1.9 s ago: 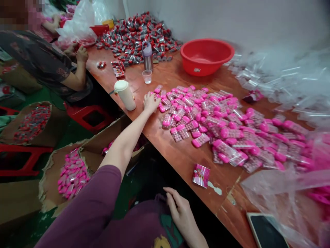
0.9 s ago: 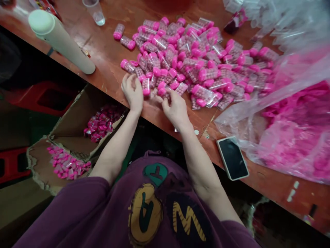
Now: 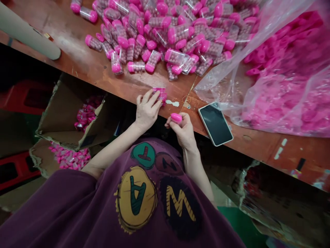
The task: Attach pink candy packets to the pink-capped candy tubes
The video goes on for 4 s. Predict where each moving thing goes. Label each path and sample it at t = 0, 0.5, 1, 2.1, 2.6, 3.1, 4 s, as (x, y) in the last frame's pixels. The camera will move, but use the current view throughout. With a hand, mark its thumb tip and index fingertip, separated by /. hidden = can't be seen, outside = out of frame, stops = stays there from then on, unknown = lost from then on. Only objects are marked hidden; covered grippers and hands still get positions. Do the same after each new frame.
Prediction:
pink-capped clear candy tube: (176, 120) (187, 100) (182, 106) (169, 115) (170, 118) stops
pink candy packet: hidden (160, 98) (167, 110) (161, 103) (159, 105) (161, 106) (159, 104)
stack of pink candy packets: (160, 96) (172, 102) (159, 96) stops
left hand: (160, 104)/(164, 101) (168, 104)/(165, 100) (175, 104)/(162, 113) (163, 98)/(160, 108) (174, 109)/(171, 113) (173, 111)/(170, 114) (170, 108)/(171, 114)
right hand: (169, 120)/(177, 117) (174, 99)/(181, 95) (170, 104)/(176, 101) (170, 112)/(168, 107) (167, 118)/(172, 106) (165, 120)/(170, 106) (168, 121)/(173, 107)

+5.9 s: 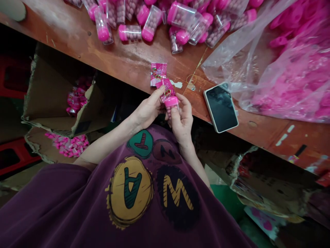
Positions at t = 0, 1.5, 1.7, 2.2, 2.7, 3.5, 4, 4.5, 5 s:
pink-capped clear candy tube: (172, 106) (170, 106) (170, 105) (169, 106) (171, 106) (181, 108) (189, 101) (191, 103) (188, 105)
pink candy packet: (166, 90) (163, 88) (163, 88) (164, 88) (163, 87) (161, 93) (171, 95) (172, 101) (170, 105)
left hand: (166, 82)/(174, 98) (175, 94)/(172, 102) (173, 89)/(171, 100) (171, 91)/(171, 99) (167, 89)/(165, 99) (162, 90)/(166, 95) (173, 96)/(174, 104) (166, 96)/(163, 95) (168, 100)/(164, 95)
right hand: (172, 107)/(175, 93) (169, 107)/(172, 97) (169, 108)/(175, 96) (168, 108)/(173, 92) (173, 108)/(175, 96) (180, 109)/(178, 105) (173, 102)/(187, 92) (176, 104)/(185, 96) (173, 107)/(182, 99)

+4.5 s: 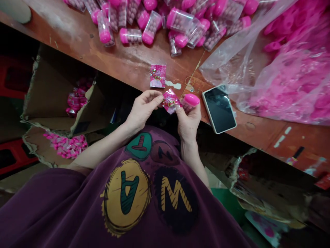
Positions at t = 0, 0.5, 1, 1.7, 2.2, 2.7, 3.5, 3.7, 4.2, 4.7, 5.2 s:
pink-capped clear candy tube: (189, 103) (187, 106) (185, 105) (179, 103) (181, 103) (177, 110) (168, 111) (166, 111) (165, 114) (167, 112) (161, 107)
pink candy packet: (171, 101) (168, 105) (168, 104) (166, 104) (165, 104) (160, 99) (160, 99) (155, 98) (157, 99) (161, 99) (155, 98)
left hand: (165, 96)/(161, 95) (167, 100)/(163, 95) (165, 101)/(161, 101) (165, 93)/(159, 103) (163, 97)/(162, 106) (156, 92)/(155, 101) (156, 91)/(156, 100) (160, 94)/(158, 103) (166, 99)/(164, 109) (173, 101)/(168, 114) (165, 99)/(162, 109)
right hand: (175, 104)/(183, 97) (172, 107)/(181, 99) (172, 108)/(179, 100) (169, 106)/(173, 102) (169, 102)/(175, 101) (177, 111)/(177, 109) (168, 112)/(168, 106) (167, 112)/(168, 105) (162, 116)/(168, 103) (169, 111)/(174, 98) (159, 108)/(161, 99)

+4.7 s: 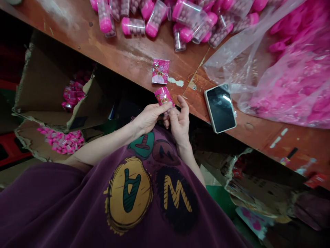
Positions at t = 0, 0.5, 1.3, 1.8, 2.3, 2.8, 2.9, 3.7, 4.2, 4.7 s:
pink-capped clear candy tube: (169, 110) (163, 105) hidden hidden hidden hidden hidden hidden hidden hidden
pink-capped clear candy tube: (104, 17) (104, 17) (104, 17) (104, 17) (104, 17) (104, 17) (104, 17) (104, 17) (112, 24) (202, 72)
stack of pink candy packets: (160, 71) (160, 71) (160, 71) (160, 63) (161, 69) (144, 51) (140, 53) (162, 68) stops
pink candy packet: hidden hidden hidden hidden (138, 61) (127, 62) (124, 62) (108, 62) (94, 69) (146, 83)
left hand: (176, 99)/(169, 112) (168, 96)/(164, 107) (147, 73)/(149, 88) (163, 64)/(155, 78) (142, 59)/(135, 71) (148, 48)/(145, 63) (141, 46)/(140, 60) (103, 47)/(105, 60) (87, 53)/(91, 66) (148, 70)/(144, 83)
right hand: (171, 109)/(176, 96) (161, 105)/(163, 96) (160, 82)/(156, 80) (169, 72)/(171, 56) (167, 69)/(166, 63) (148, 57)/(149, 38) (145, 55)/(143, 34) (126, 21)/(122, 16) (107, 20)/(104, 13) (183, 61)/(188, 69)

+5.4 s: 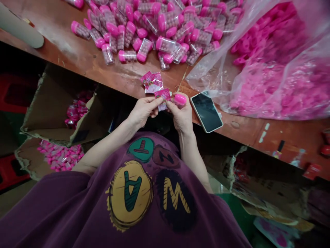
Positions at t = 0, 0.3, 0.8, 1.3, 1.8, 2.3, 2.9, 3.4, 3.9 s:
pink-capped clear candy tube: (179, 101) (178, 103) (177, 104) (168, 112) (166, 113) (168, 112) (166, 115) (163, 111) (161, 115)
left hand: (167, 95)/(162, 104) (167, 98)/(162, 106) (157, 92)/(153, 100) (159, 92)/(156, 101) (170, 102)/(163, 112) (172, 104)/(166, 115) (171, 109)/(164, 115) (169, 109)/(165, 113) (166, 105)/(163, 114)
right hand: (166, 99)/(172, 94) (167, 100)/(172, 96) (174, 95)/(176, 98) (169, 105)/(169, 103) (166, 111)/(168, 102) (166, 111)/(169, 101) (166, 112)/(164, 102) (165, 114)/(167, 103) (161, 113)/(165, 102)

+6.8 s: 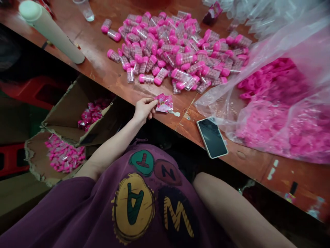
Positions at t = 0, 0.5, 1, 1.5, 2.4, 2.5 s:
pink-capped clear candy tube: (146, 79) (146, 79) (146, 79) (146, 79) (157, 107) (168, 113)
pink candy packet: (160, 99) (160, 99) (162, 95) (146, 94) (145, 105) (157, 112)
left hand: (157, 100)/(156, 102) (157, 98)/(156, 100) (159, 95)/(153, 98) (149, 96)/(142, 103) (150, 103)/(144, 110) (158, 109)/(153, 116)

